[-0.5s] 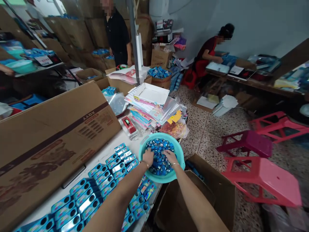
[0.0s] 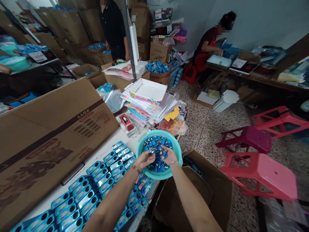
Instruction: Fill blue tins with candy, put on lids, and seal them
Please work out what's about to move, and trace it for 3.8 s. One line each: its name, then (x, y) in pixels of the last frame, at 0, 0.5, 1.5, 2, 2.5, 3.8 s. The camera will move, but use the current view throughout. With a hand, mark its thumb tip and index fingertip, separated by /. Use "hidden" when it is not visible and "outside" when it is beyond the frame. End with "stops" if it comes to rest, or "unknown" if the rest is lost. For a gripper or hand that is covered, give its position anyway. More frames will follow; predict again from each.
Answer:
right hand: (164, 147)/(162, 146) (163, 146)/(163, 148) (134, 189)/(133, 188) (131, 184)/(133, 180) (130, 185)/(131, 182) (129, 182)/(127, 184)

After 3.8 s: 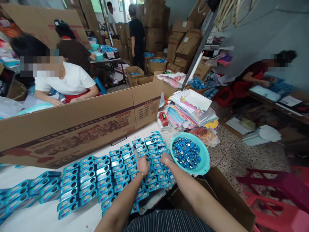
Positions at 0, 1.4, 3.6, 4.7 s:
left hand: (149, 162)/(148, 159) (149, 151)/(154, 151) (142, 153)/(140, 148) (146, 151)/(142, 150)
right hand: (161, 163)/(161, 163) (149, 164)/(145, 163) unknown

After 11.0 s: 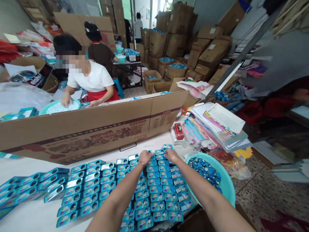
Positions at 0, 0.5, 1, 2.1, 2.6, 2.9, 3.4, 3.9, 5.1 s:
left hand: (152, 154)/(151, 156) (146, 148)/(147, 150) unknown
right hand: (165, 155)/(164, 154) (161, 150)/(163, 148) (164, 150)/(165, 150) (178, 204)/(175, 200) (175, 199)/(177, 195) unknown

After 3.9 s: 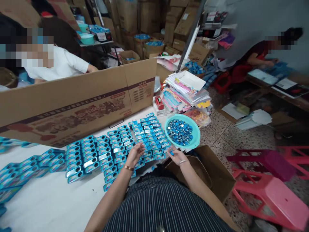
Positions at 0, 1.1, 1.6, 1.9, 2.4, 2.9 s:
left hand: (140, 146)/(142, 145) (153, 173)/(156, 173) (146, 155)/(148, 153) (148, 155)/(147, 153) stops
right hand: (170, 154)/(172, 148) (162, 152)/(161, 150) (161, 153)/(161, 150) (160, 154)/(161, 150) (171, 135)/(172, 133) (178, 134)/(179, 133)

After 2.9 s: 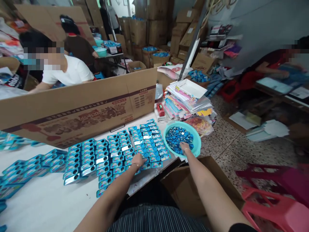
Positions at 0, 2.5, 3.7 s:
left hand: (147, 159)/(143, 161) (148, 166)/(147, 163) (118, 170)/(117, 170)
right hand: (178, 140)/(179, 140) (160, 161)/(162, 161) (135, 163)/(134, 160)

